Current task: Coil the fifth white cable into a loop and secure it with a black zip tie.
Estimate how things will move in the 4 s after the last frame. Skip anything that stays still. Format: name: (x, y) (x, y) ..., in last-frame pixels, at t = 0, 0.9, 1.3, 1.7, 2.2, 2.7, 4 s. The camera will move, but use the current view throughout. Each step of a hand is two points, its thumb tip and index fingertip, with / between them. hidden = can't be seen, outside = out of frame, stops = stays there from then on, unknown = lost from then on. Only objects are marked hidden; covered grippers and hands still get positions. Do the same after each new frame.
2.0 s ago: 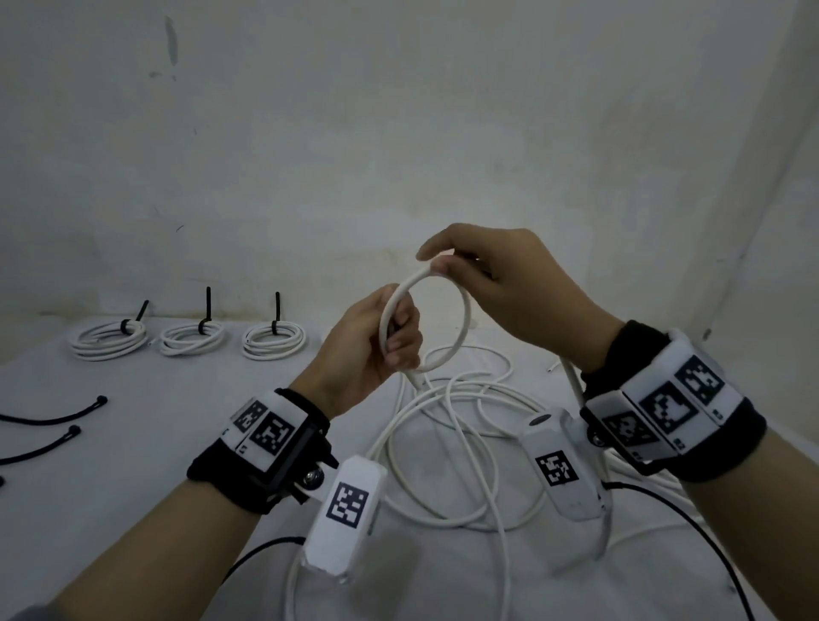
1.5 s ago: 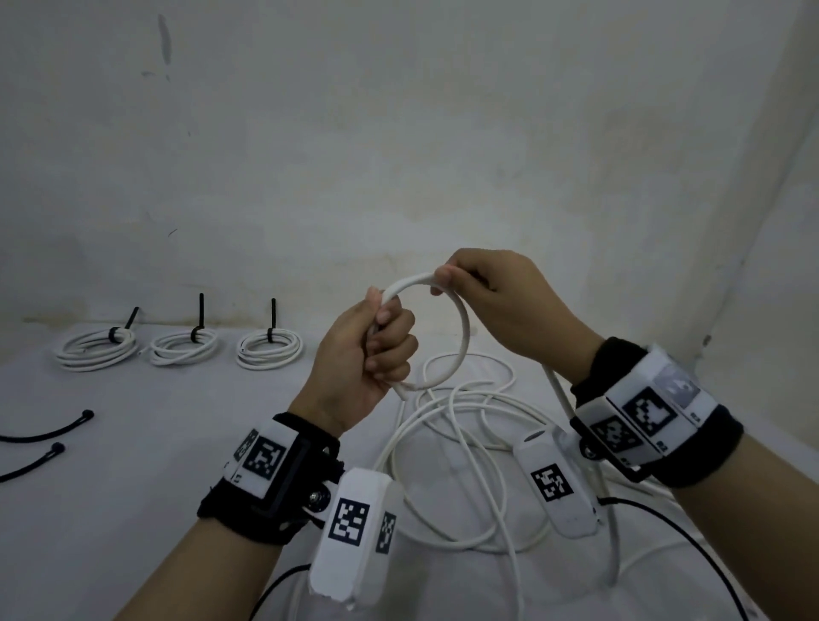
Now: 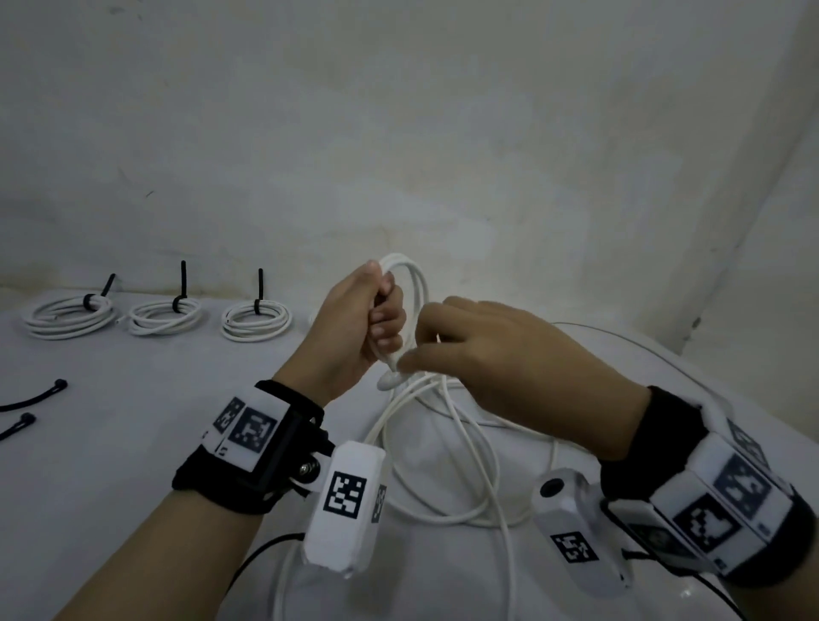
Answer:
white cable: (404, 314) (413, 322) (411, 315) (408, 312) (390, 309) (363, 297) (407, 336)
left hand: (379, 263)/(386, 294) (379, 268)/(379, 305) (369, 258)/(388, 293) (369, 253)/(367, 290) (352, 261)/(348, 288) (340, 250)/(329, 271) (388, 273)/(397, 303)
right hand: (453, 353)/(411, 361) (413, 304)/(404, 264) (439, 273)/(416, 255) (433, 271)/(420, 264) (537, 231)/(538, 238) (533, 250)/(525, 251) (414, 278)/(397, 275)

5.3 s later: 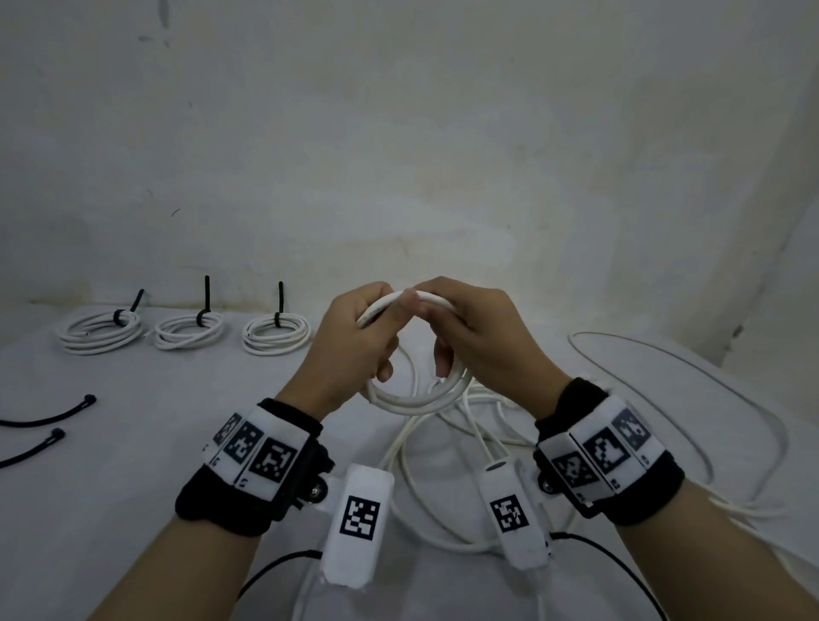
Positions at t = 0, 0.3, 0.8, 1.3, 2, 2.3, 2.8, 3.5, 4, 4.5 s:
white cable: (415, 353) (414, 358) (412, 338) (406, 328) (321, 283) (312, 277) (402, 314) (445, 372) (421, 351) (412, 340)
left hand: (418, 287)/(395, 324) (419, 280)/(419, 324) (382, 277)/(373, 319) (367, 274)/(367, 308) (258, 242)/(267, 272) (237, 235)/(259, 265) (368, 253)/(380, 295) (435, 292)/(425, 338) (408, 286)/(390, 317) (397, 274)/(409, 294)
right hand: (413, 295)/(405, 309) (409, 290)/(416, 327) (426, 269)/(413, 304) (437, 272)/(407, 266) (490, 320)/(476, 311) (515, 300)/(506, 292) (401, 373)/(398, 375) (435, 308)/(461, 304) (422, 316)/(412, 281) (430, 296)/(417, 297)

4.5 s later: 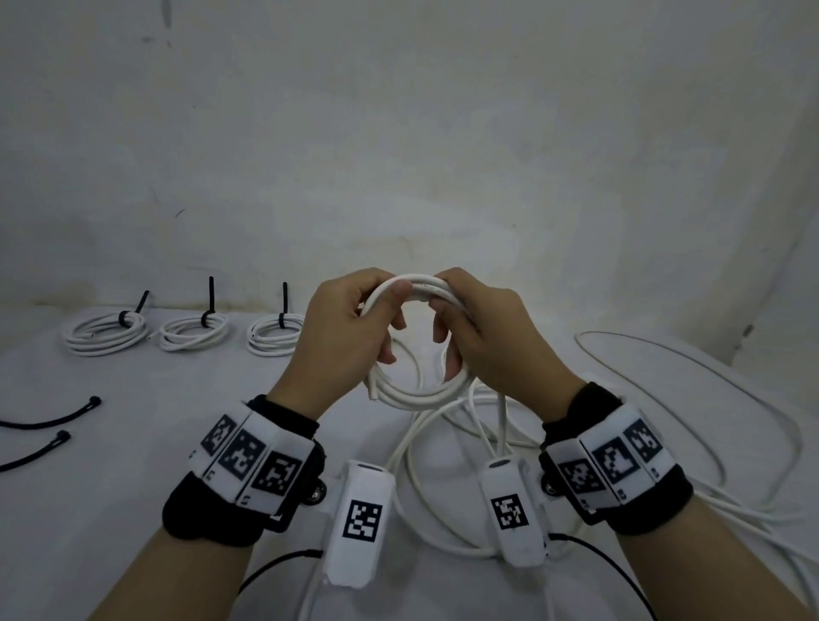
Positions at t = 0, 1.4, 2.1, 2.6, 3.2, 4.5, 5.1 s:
white cable: (417, 341) (422, 337) (422, 328) (436, 341) (415, 338) (344, 346) (343, 352)
left hand: (402, 274)/(414, 294) (383, 269)/(365, 312) (375, 264)/(393, 298) (403, 283)/(426, 277) (383, 283)/(402, 282) (119, 328)/(117, 346) (54, 420)/(57, 410)
right hand: (436, 296)/(422, 297) (466, 303)/(452, 291) (454, 309)/(455, 315) (470, 307)/(457, 329) (448, 294)/(423, 312) (381, 272)/(379, 324) (373, 281)/(370, 330)

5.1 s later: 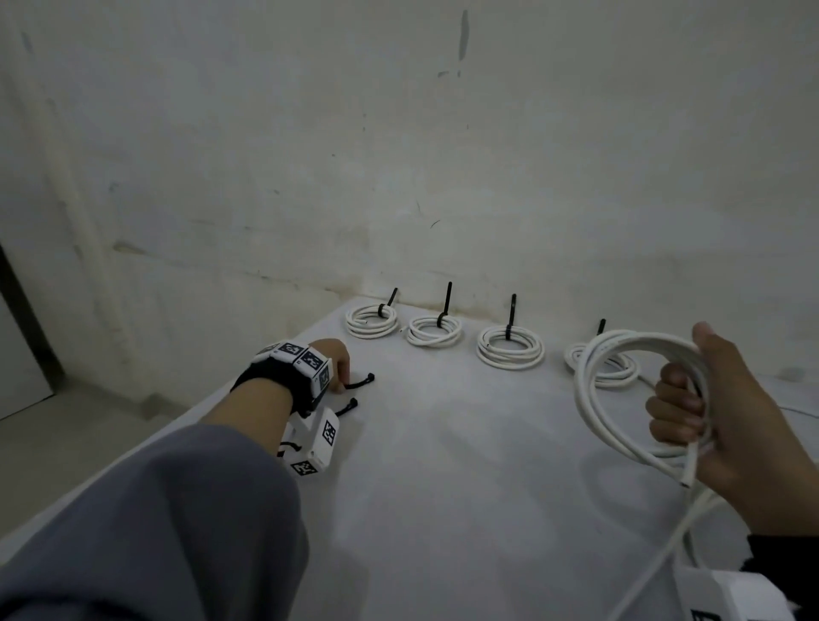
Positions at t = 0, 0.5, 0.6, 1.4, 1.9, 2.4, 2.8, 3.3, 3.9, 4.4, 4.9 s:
white cable: (641, 399) (644, 398) (658, 391) (659, 404) (668, 401) (685, 408) (708, 445) (740, 453) (715, 467) (705, 453) (684, 455)
black zip tie: (349, 385) (531, 283) (647, 272) (801, 344) outside outside outside outside outside outside outside
left hand: (342, 386)/(343, 379) (496, 272)/(501, 265) (553, 271)/(546, 262) (678, 368)/(664, 354) (688, 346)/(672, 321) (706, 329)/(663, 341) (760, 369)/(672, 367) (797, 383)/(724, 386) (751, 369)/(697, 389) (772, 378)/(701, 384) (745, 379)/(722, 365)
right hand: (702, 323)/(687, 382) (708, 326)/(699, 385) (730, 322)/(721, 383) (698, 312)/(692, 361) (706, 307)/(658, 329) (708, 309)/(674, 326) (785, 300)/(805, 283) (730, 340)/(741, 328) (720, 350)/(737, 319) (742, 325)/(746, 331) (778, 296)/(807, 308)

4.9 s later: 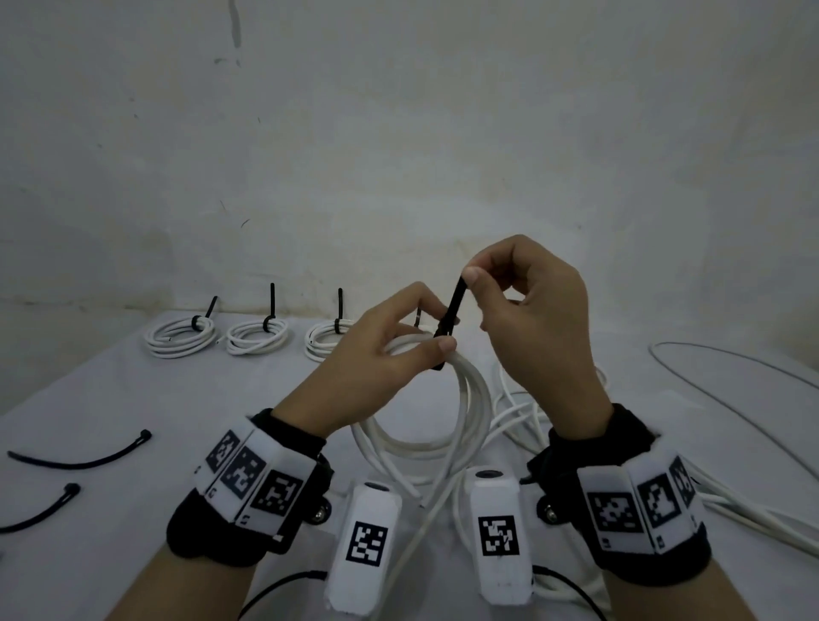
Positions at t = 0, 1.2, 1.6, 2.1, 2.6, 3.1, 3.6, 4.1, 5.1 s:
white cable: (422, 407) (409, 361) (437, 330) (432, 327) (432, 357) (429, 358) (401, 313) (407, 312) (369, 308)
black zip tie: (449, 320) (393, 267) (439, 238) (443, 240) (432, 275) (418, 275) (389, 231) (393, 225) (337, 235)
left hand: (455, 334)/(444, 326) (399, 280)/(402, 281) (380, 272)/(410, 276) (405, 292)/(398, 245) (406, 317)/(418, 293) (406, 320)/(410, 303) (359, 275)/(379, 286) (367, 272)/(381, 287) (327, 275)/(339, 280)
right hand: (469, 264)/(476, 272) (422, 297)/(409, 300) (468, 263)/(443, 283) (464, 265)/(440, 277) (455, 316)/(434, 317) (450, 313)/(428, 312) (421, 338)/(426, 297) (414, 360)/(428, 350) (374, 370)/(372, 340)

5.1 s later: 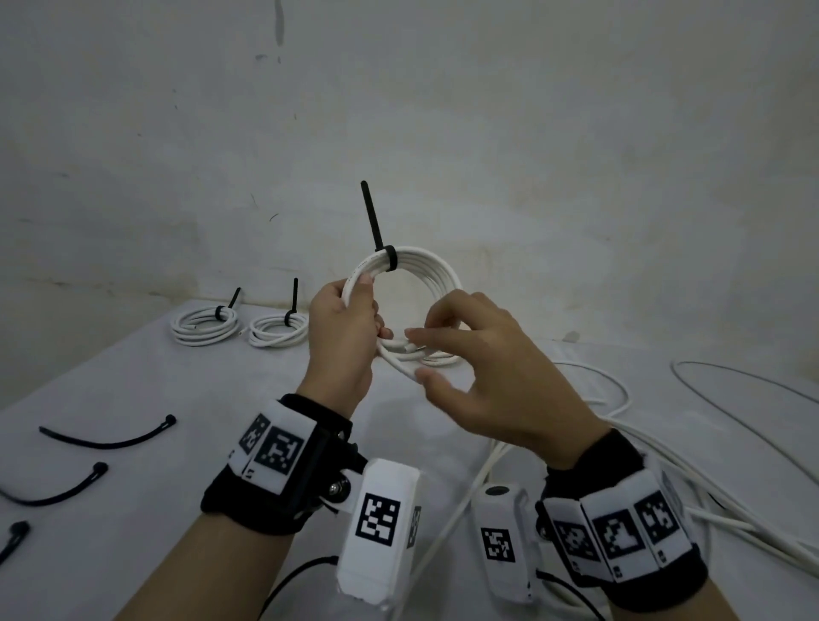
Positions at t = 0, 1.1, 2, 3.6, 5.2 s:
white cable: (403, 309) (434, 294) (435, 293) (461, 282) (162, 366)
black zip tie: (377, 234) (417, 208) (410, 201) (460, 199) (192, 331)
left hand: (362, 273)/(373, 279) (390, 251)/(409, 264) (376, 240)/(396, 262) (436, 311)/(428, 304) (133, 354)/(142, 360)
right hand: (409, 371)/(405, 341) (446, 325)/(497, 266) (443, 331)/(449, 281) (458, 318)/(490, 271) (411, 451)/(387, 426)

